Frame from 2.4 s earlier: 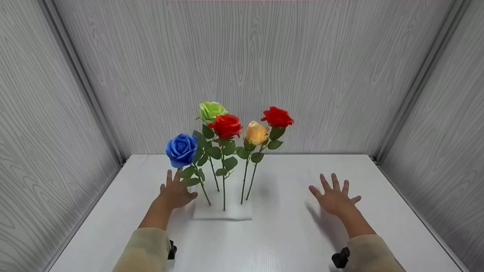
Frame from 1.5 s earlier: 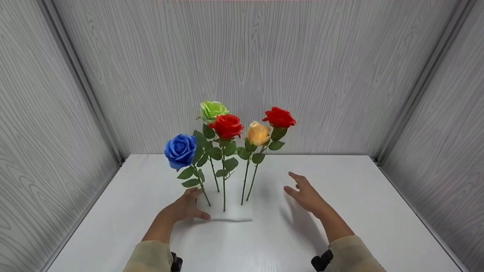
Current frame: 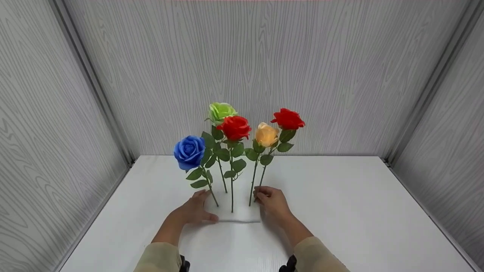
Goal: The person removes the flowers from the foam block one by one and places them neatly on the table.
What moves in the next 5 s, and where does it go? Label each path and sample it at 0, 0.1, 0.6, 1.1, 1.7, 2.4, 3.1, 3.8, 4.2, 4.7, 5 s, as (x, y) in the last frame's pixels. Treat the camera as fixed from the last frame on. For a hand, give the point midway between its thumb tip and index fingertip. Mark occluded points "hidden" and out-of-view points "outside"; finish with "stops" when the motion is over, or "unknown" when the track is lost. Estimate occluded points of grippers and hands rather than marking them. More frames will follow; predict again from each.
red rose with small leaves: (271, 150) (271, 151) (271, 150) (272, 147) (280, 145) (286, 145) (287, 145) (284, 155) (282, 164) (281, 179) (281, 184)
right hand: (252, 188) (252, 188) (252, 188) (253, 184) (261, 181) (271, 180) (278, 182) (280, 189) (281, 193) (282, 201) (281, 204)

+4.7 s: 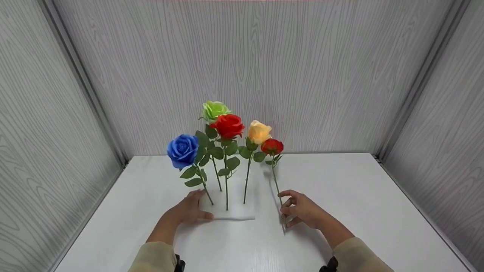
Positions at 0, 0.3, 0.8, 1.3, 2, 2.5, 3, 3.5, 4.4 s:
red rose with small leaves: (275, 176) (274, 181) (275, 183) (269, 187) stops
right hand: (276, 199) (275, 201) (277, 205) (274, 206) (273, 207) (267, 197) (251, 189) (243, 185) (242, 187)

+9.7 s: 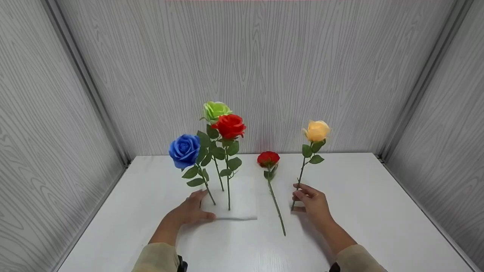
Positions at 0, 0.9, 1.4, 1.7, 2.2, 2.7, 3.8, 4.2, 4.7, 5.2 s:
peach rose: (305, 160) (309, 165) (307, 170) (306, 173) (304, 177) (302, 183) (300, 189) stops
right hand: (291, 185) (299, 190) (302, 195) (302, 197) (301, 201) (300, 202) (300, 204) (300, 205) (299, 200) (286, 192)

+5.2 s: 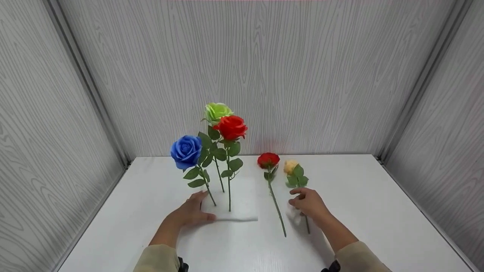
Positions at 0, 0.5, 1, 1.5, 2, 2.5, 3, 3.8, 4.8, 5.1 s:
red rose with broad leaves: (228, 159) (228, 159) (228, 159) (228, 159) (230, 160) (230, 162) (247, 156) (254, 154) (262, 153) (268, 152)
right hand: (286, 194) (257, 197) (238, 199) (228, 197) (225, 199) (225, 198) (229, 194) (233, 191) (250, 189) (258, 188)

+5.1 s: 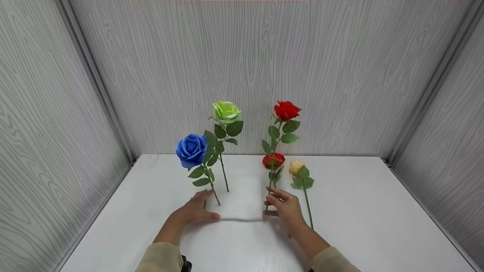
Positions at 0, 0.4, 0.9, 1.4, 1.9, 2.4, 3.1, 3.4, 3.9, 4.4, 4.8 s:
red rose with broad leaves: (274, 152) (278, 153) (291, 155) (297, 156) (308, 158) (320, 161) (331, 168) (334, 171) (337, 178) (335, 184) (334, 188)
right hand: (263, 189) (271, 190) (282, 191) (289, 192) (302, 192) (313, 195) (325, 201) (329, 204) (336, 208) (337, 211) (337, 213)

